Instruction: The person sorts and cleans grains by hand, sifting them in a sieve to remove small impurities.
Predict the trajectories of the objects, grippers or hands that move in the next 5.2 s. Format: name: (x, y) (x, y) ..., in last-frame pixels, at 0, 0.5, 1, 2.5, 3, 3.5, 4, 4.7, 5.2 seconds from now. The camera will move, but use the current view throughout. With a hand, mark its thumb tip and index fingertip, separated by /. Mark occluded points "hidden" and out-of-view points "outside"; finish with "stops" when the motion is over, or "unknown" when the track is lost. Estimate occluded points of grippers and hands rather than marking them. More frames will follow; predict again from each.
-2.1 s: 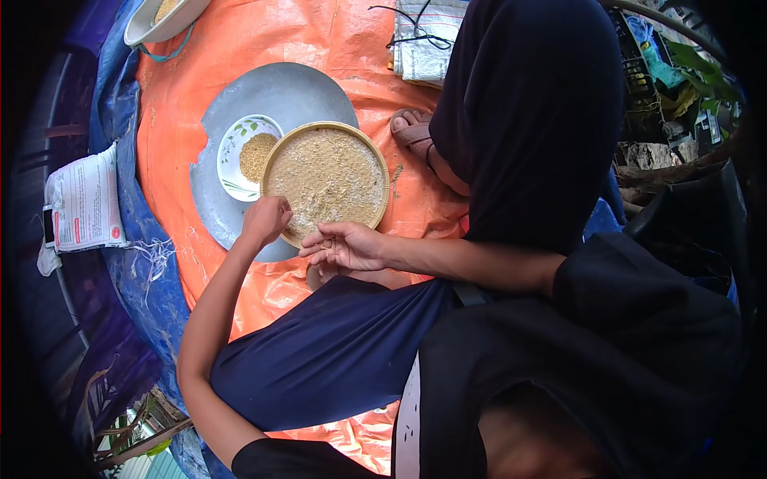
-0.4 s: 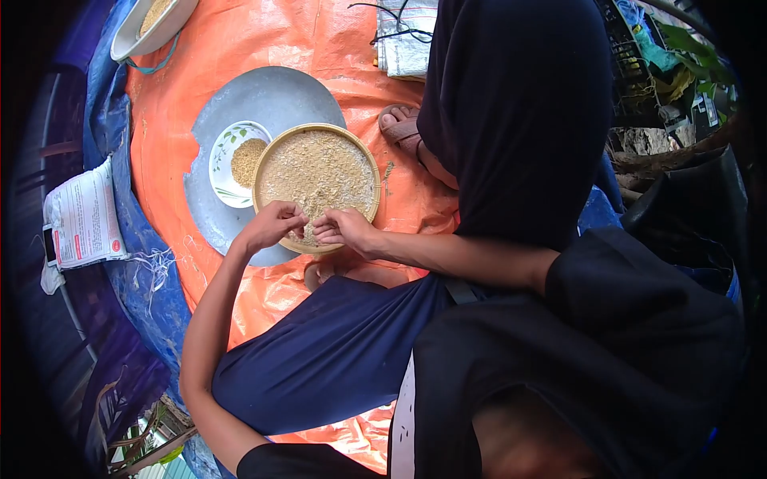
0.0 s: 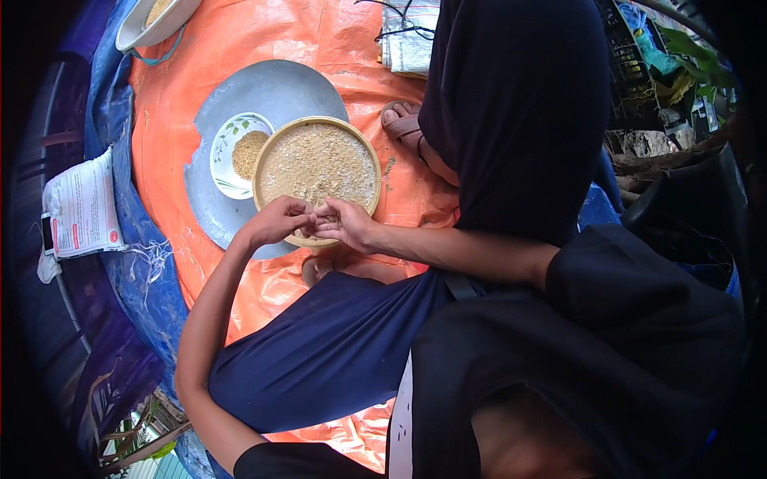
left hand: (314, 218)/(310, 227) (298, 210)/(293, 214) (287, 208)/(285, 198) (291, 204)/(293, 201) (283, 199)/(281, 196) (280, 198)/(275, 196) (280, 200)/(272, 196) (278, 198)/(271, 200) (277, 195)/(270, 200)
right hand: (330, 196)/(311, 216) (324, 206)/(315, 227) (320, 218)/(318, 235) (319, 216)/(316, 232) (318, 221)/(316, 234) stops

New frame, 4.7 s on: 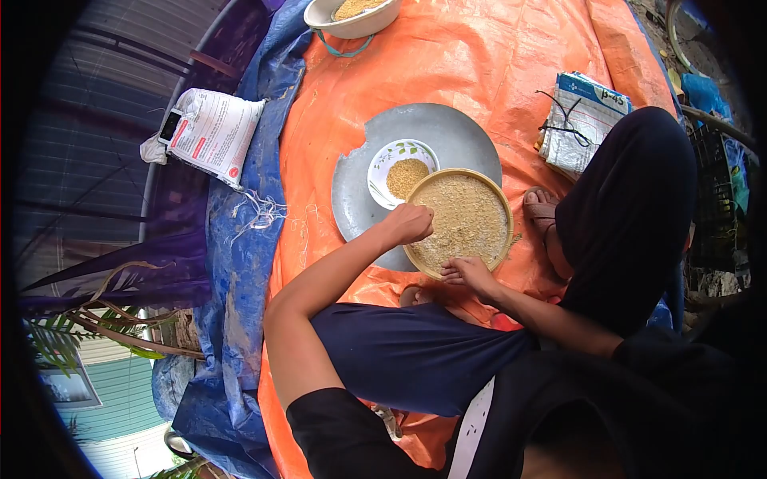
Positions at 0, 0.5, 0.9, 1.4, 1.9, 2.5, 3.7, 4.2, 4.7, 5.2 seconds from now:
left hand: (428, 223)/(420, 221) (428, 219)/(419, 220) (428, 218)/(420, 220) (442, 201)/(432, 204) (456, 198)/(451, 211) (468, 236)/(457, 238) (443, 223)/(440, 219) (442, 205)/(439, 201) (446, 216)/(447, 214) (445, 214)/(441, 214)
right hand: (451, 258)/(443, 268) (451, 258)/(444, 267) (451, 258)/(444, 267) (449, 261)/(442, 268) (462, 243)/(450, 254) (487, 225)/(463, 231) (450, 260)/(447, 272) (452, 259)/(452, 275) (452, 259)/(452, 273) (449, 260)/(445, 270)

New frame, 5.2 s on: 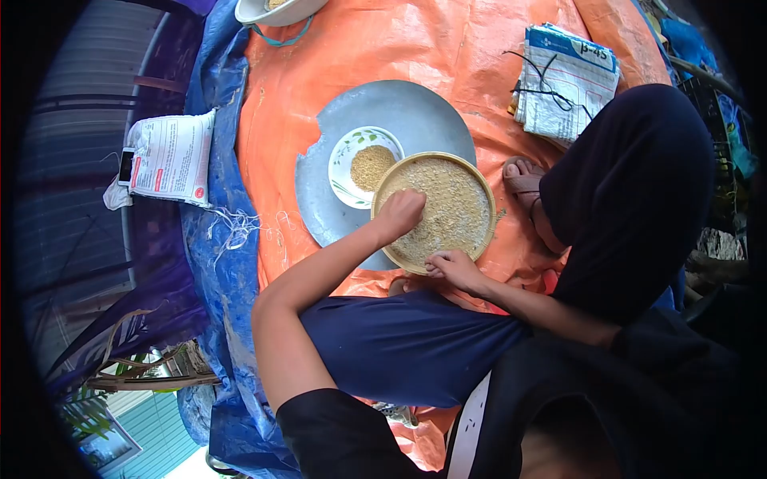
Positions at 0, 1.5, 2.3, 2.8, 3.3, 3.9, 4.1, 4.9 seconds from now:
left hand: (417, 207)/(413, 207) (400, 204)/(407, 198) (413, 289)/(413, 280) (396, 247)/(395, 235) (402, 248)/(399, 238) (397, 233)/(396, 232) (397, 238)/(395, 237) (397, 202)/(410, 206)
right hand: (429, 257)/(427, 268) (428, 261)/(423, 266) (418, 295)/(414, 307) (434, 257)/(424, 264) stops

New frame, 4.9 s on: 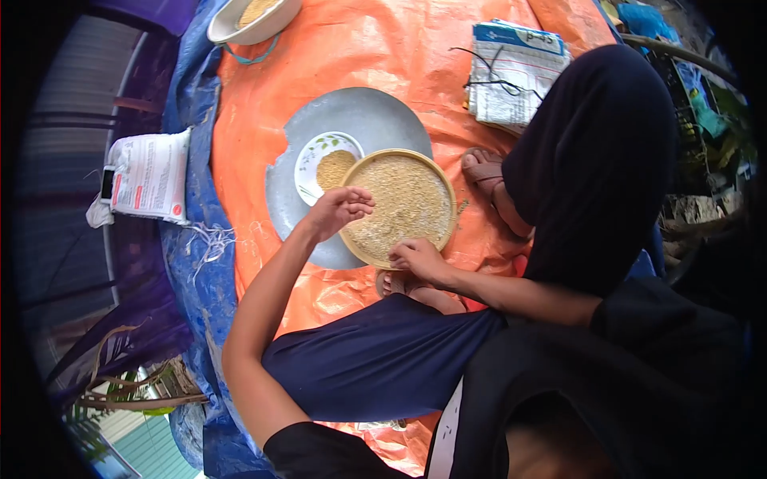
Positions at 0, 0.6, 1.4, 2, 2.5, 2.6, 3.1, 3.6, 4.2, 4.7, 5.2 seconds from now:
left hand: (355, 194)/(367, 197) (368, 210)/(379, 210) (386, 235)/(394, 228) (397, 244)/(406, 227) (403, 234)/(407, 232) (402, 231)/(406, 229) (398, 231)/(408, 233) (372, 224)/(377, 229) (372, 211)/(381, 218) (384, 220)/(390, 219) (401, 221)/(411, 221)
right hand: (395, 248)/(389, 256) (399, 240)/(390, 250) (412, 219)/(391, 231) (411, 222)/(391, 234) (419, 214)/(389, 228) (418, 215)/(387, 227) (415, 220)/(387, 239) (411, 229)/(390, 247) (412, 227)/(393, 245) (411, 226)/(394, 242) (410, 222)/(393, 236)

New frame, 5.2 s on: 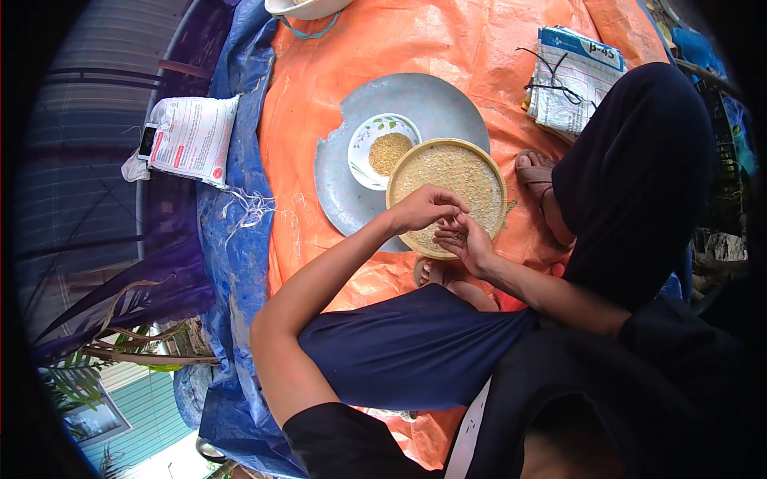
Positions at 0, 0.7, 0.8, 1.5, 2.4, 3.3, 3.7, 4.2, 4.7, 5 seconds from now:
left hand: (457, 210)/(466, 212) (422, 202)/(419, 204) (421, 199)/(420, 195) (439, 221)/(453, 203) (429, 208)/(426, 200) (423, 234)/(426, 226) (420, 231)/(421, 228) (418, 215)/(419, 212) (428, 201)/(435, 211) (422, 188)/(434, 206)
right hand: (463, 213)/(444, 225) (462, 219)/(441, 234) (462, 220)/(441, 235) (464, 217)/(443, 232) (455, 227)/(441, 234) (449, 228)/(440, 236) stops

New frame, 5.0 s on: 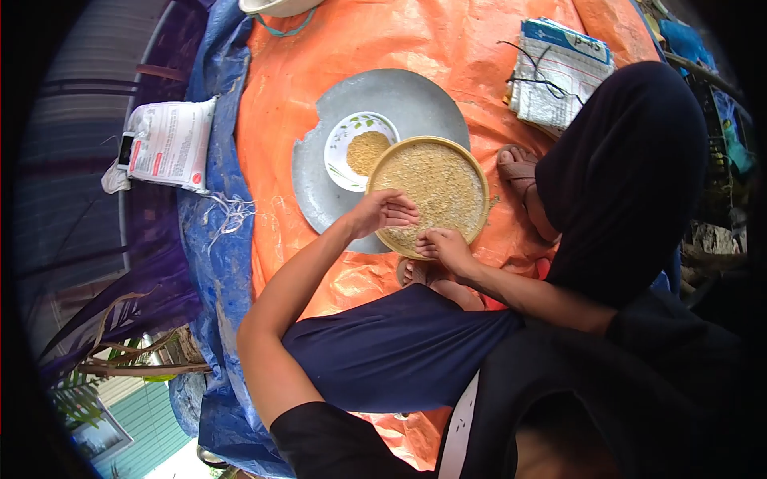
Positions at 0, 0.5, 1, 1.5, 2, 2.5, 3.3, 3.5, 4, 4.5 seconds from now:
left hand: (400, 190)/(413, 208) (396, 187)/(416, 202) (421, 204)/(430, 202) (423, 200)/(433, 200) (406, 216)/(414, 203) (419, 216)/(424, 210) (420, 199)/(421, 205) (416, 204)/(418, 206) stops
right hand: (427, 232)/(418, 239) (429, 232)/(419, 239) (444, 213)/(422, 225) (443, 215)/(423, 226) (428, 231)/(418, 241) stops

